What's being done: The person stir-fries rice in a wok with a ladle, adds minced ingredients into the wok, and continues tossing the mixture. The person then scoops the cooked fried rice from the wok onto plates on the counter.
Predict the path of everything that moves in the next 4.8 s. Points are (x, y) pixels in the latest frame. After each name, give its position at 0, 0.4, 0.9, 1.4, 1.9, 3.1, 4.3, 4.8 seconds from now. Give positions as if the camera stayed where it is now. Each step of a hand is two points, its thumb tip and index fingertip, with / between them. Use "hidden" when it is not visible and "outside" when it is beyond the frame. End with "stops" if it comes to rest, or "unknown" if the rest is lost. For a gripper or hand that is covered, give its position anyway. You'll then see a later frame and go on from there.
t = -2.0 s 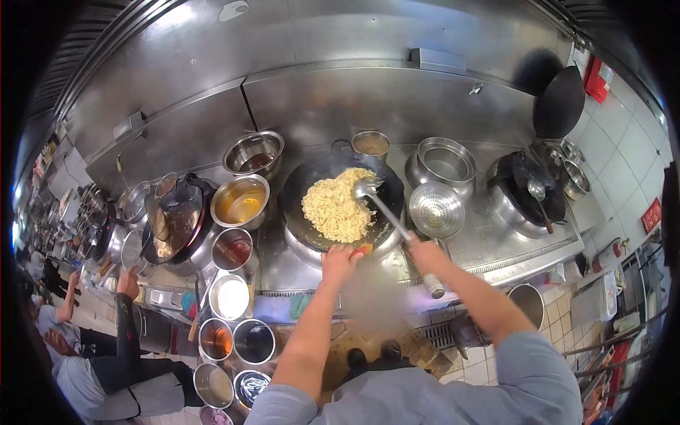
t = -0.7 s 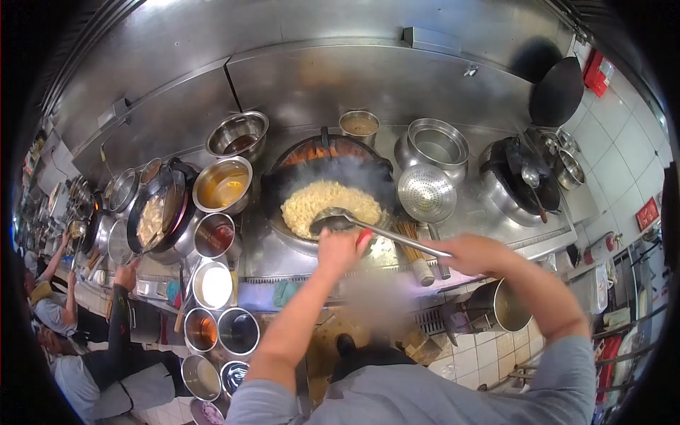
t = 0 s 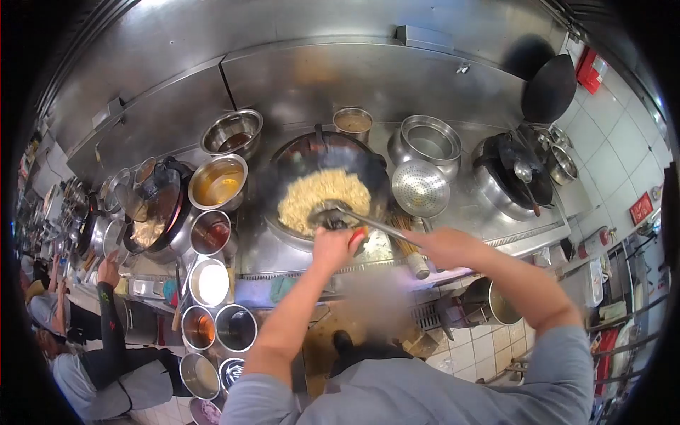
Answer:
large black wok: (325, 191) (318, 183) (322, 181) (325, 184) (325, 184) (329, 177) (324, 176) (323, 177)
long steel ladle with wooden handle: (377, 225) (372, 183) (360, 179) (370, 170) (360, 208) (357, 223) (350, 217) (343, 214)
red and yellow cloth: (357, 235) (348, 230) (347, 226) (348, 256) (347, 277) (347, 277) hidden hidden
green cloth: (282, 288) (282, 288) (282, 288) (282, 288) (288, 284) (315, 233) (312, 228) (311, 225)
fried rice: (323, 199) (309, 182) (319, 179) (321, 185) (326, 182) (331, 172) (318, 173) (322, 173)
left hand: (362, 237)/(350, 242) (351, 235)/(342, 232) (348, 230)/(340, 228) (361, 271)/(359, 262) (294, 287)/(273, 265) (295, 228)/(313, 225) (324, 228)/(325, 230) (330, 220)/(333, 223)
right hand: (429, 253)/(405, 231) (429, 224)/(407, 200) (397, 207)/(386, 196) (417, 188)/(398, 169) (391, 244)/(387, 229) (397, 249)/(386, 235) (384, 251)/(380, 232) (373, 245)/(370, 229)

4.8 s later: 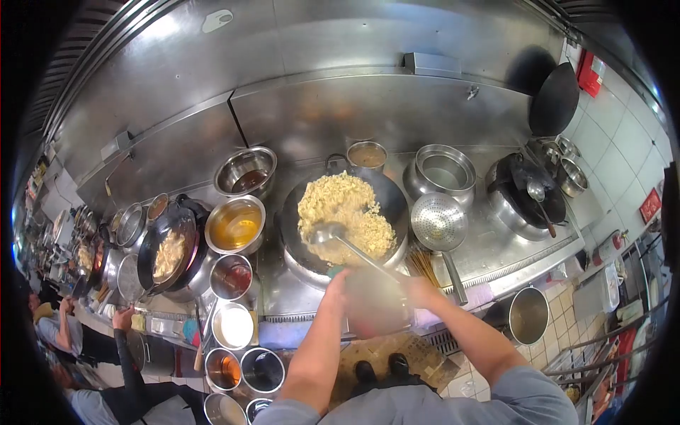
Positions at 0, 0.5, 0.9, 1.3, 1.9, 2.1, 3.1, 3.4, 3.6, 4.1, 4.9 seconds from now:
large black wok: (344, 220) (345, 257) (351, 246) (348, 234) (352, 233) (368, 236) (375, 261) (428, 300) (474, 329) (519, 410) outside
long steel ladle with wooden handle: (367, 258) (435, 309) (379, 261) (391, 275) (438, 255) (415, 265) (413, 323) (475, 388) (501, 413) outside hidden
green cloth: (336, 272) (345, 281) (353, 289) (361, 297) (351, 298) (353, 301) (364, 330) (385, 377) (428, 398) outside outside
fried rice: (343, 217) (348, 264) (337, 211) (346, 242) (347, 225) (364, 228) (384, 275) (439, 315) (482, 347) outside outside
left hand: (355, 265)/(357, 267) (365, 304)/(366, 305) (355, 294)/(354, 290) (358, 286)/(360, 285) (365, 300)/(360, 297) (379, 311)/(373, 303) (373, 320)/(374, 323) (386, 373)/(384, 373) (423, 389)/(421, 389) (476, 421)/(472, 424) outside
right hand: (398, 287)/(394, 271) (475, 333)/(461, 309) (411, 300)/(407, 274) (429, 304)/(415, 282) (450, 288)/(455, 271) (426, 282)/(427, 281) (421, 348)/(416, 344) (480, 408)/(470, 400) outside outside outside

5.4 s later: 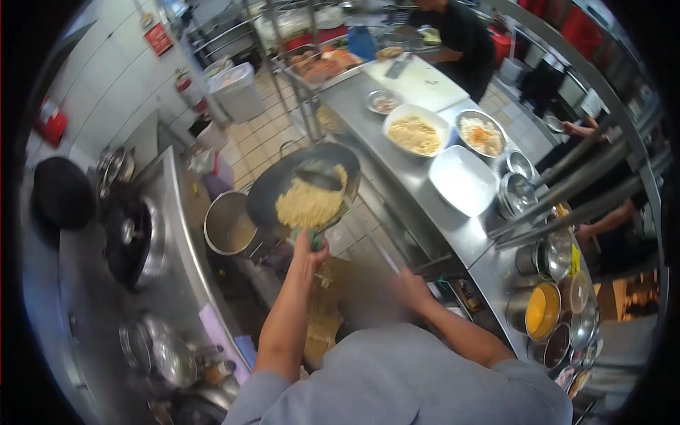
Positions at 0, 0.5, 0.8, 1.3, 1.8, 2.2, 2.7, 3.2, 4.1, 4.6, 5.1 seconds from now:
large black wok: (304, 191) (292, 175) (305, 189) (320, 234) (344, 208) (349, 224) (330, 237) (191, 363) outside stops
long steel ladle with wooden handle: (367, 236) (368, 183) (334, 227) (365, 262) (467, 184) (472, 170) (486, 153) (328, 201) (223, 420) (193, 351) (201, 343)
green cloth: (308, 238) (297, 226) (308, 268) (318, 301) (343, 283) (348, 295) (341, 321) (253, 414) outside (314, 404) (307, 359)
fried rice: (310, 201) (296, 185) (285, 176) (309, 246) (343, 213) (349, 230) (334, 245) (191, 373) outside outside outside
left hand: (307, 226)/(312, 230) (301, 215)/(302, 219) (323, 267)/(322, 264) (322, 292)/(327, 294) (346, 271)/(351, 274) (353, 284)/(358, 287) (342, 309)/(352, 308) (248, 408)/(252, 403) outside (321, 403)/(324, 399) (311, 350)/(306, 351)
right hand: (390, 282)/(399, 278) (401, 236)/(404, 213) (356, 259)/(361, 233) (402, 300)/(390, 299) (470, 221)/(460, 216) (467, 198)/(466, 189) (491, 179)/(485, 177) (402, 216)/(379, 210) (253, 402)/(240, 397) (219, 332)/(205, 331) (340, 281)/(338, 281)

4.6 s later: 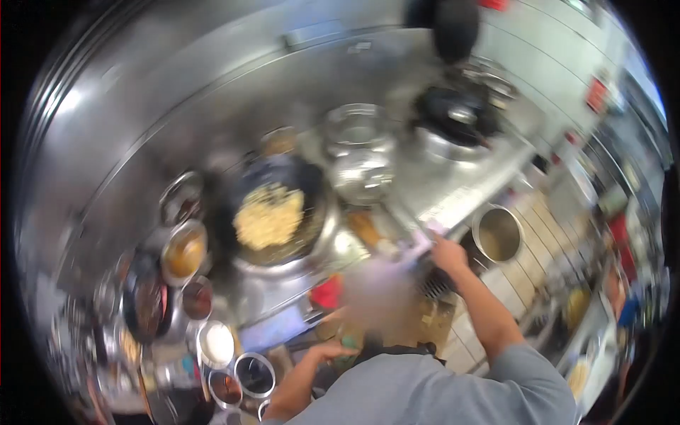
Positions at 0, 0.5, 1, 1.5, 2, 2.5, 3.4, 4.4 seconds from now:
long steel ladle with wooden handle: (409, 216) (412, 224) (412, 224) (412, 224) (428, 217) (578, 371) outside (585, 422)
green cloth: (348, 344) (405, 338) (455, 327) (363, 352) (370, 339) (377, 326) (414, 343) (404, 327)
left hand: (356, 355)/(352, 353) (405, 336)/(399, 329) (459, 337)/(455, 331) (374, 362)/(368, 354) (351, 374)/(347, 368) (371, 336)/(373, 331) (414, 354)/(413, 344) (403, 337)/(404, 327)
right hand: (436, 249)/(431, 232) (489, 361)/(485, 357) (586, 388)/(594, 389) (441, 283)/(451, 262) (434, 268)/(432, 268) (533, 411)/(539, 403) outside outside

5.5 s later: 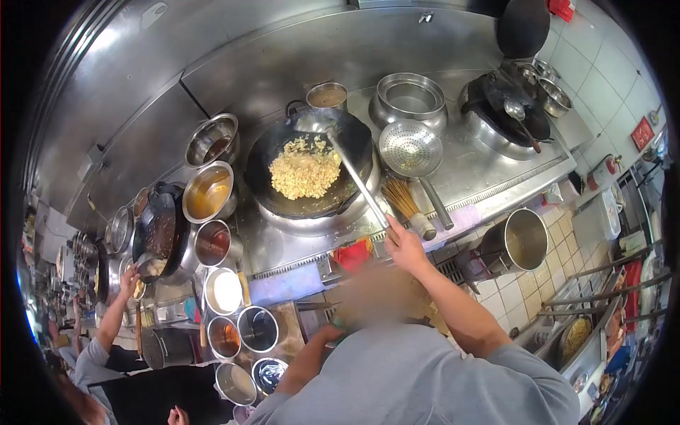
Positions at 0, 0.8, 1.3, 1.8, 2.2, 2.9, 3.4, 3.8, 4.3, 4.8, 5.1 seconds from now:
long steel ladle with wooden handle: (358, 183) (444, 209) stops
green cloth: (339, 322) (389, 309) (429, 296) (408, 321) (360, 353) (338, 354) (371, 329) (407, 299) (366, 296) (322, 291) (295, 278)
small steel bowl: (579, 384) (579, 384) (579, 384) (589, 328) (558, 197) (412, 104) (552, 329) (575, 371) (606, 363) hidden hidden
left hand: (345, 332)/(338, 329) (398, 307)/(389, 299) (431, 308)/(421, 295) (417, 327)/(404, 322) (373, 356)/(361, 355) (348, 362)/(342, 359) (413, 263)/(406, 261) (434, 264)/(427, 260) (366, 321)/(359, 316) (333, 294)/(315, 284) (301, 288)/(283, 270)
right hand: (389, 239)/(390, 213) (487, 276)/(488, 265) (574, 380)/(569, 380) (578, 333)/(581, 333) (555, 223)/(554, 211) (416, 126)/(418, 109) (543, 338)/(538, 336) (568, 377)/(566, 374) (506, 321)/(502, 321) (478, 295)/(476, 295) (479, 284)/(478, 285)

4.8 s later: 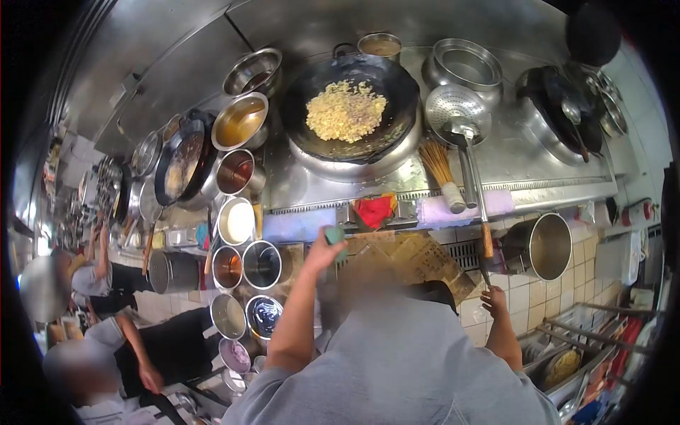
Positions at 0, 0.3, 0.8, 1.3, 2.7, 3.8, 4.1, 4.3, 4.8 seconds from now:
large black wok: (350, 109) (350, 109) (350, 109) (350, 109) (350, 138) (357, 123) (346, 105) stops
long steel ladle with wooden handle: (476, 183) (476, 183) (476, 173) (454, 146) (443, 173) (381, 124) (422, 153) (402, 121) (367, 92)
red and yellow cloth: (373, 210) (373, 210) (376, 208) (307, 208) hidden hidden hidden hidden (342, 155)
green cloth: (335, 238) (310, 219) (306, 223) stops
fried rice: (345, 112) (345, 112) (345, 112) (345, 112) (346, 135) (339, 88) (342, 104) stops
left hand: (345, 243)/(329, 229) (314, 231)/(301, 209) (385, 226)/(381, 211) (296, 207)/(303, 197) (390, 174)/(373, 181) (398, 193)/(390, 195) (382, 160)/(372, 165) (382, 153)/(373, 158) (376, 154)/(365, 159)
right hand: (488, 286)/(486, 286) (493, 275)/(491, 276) (481, 220)/(484, 211) (514, 204)/(504, 176) (537, 236)/(510, 194) (435, 176)/(422, 155) (485, 206)/(476, 175) (448, 161)/(442, 141) (404, 125)/(396, 106)

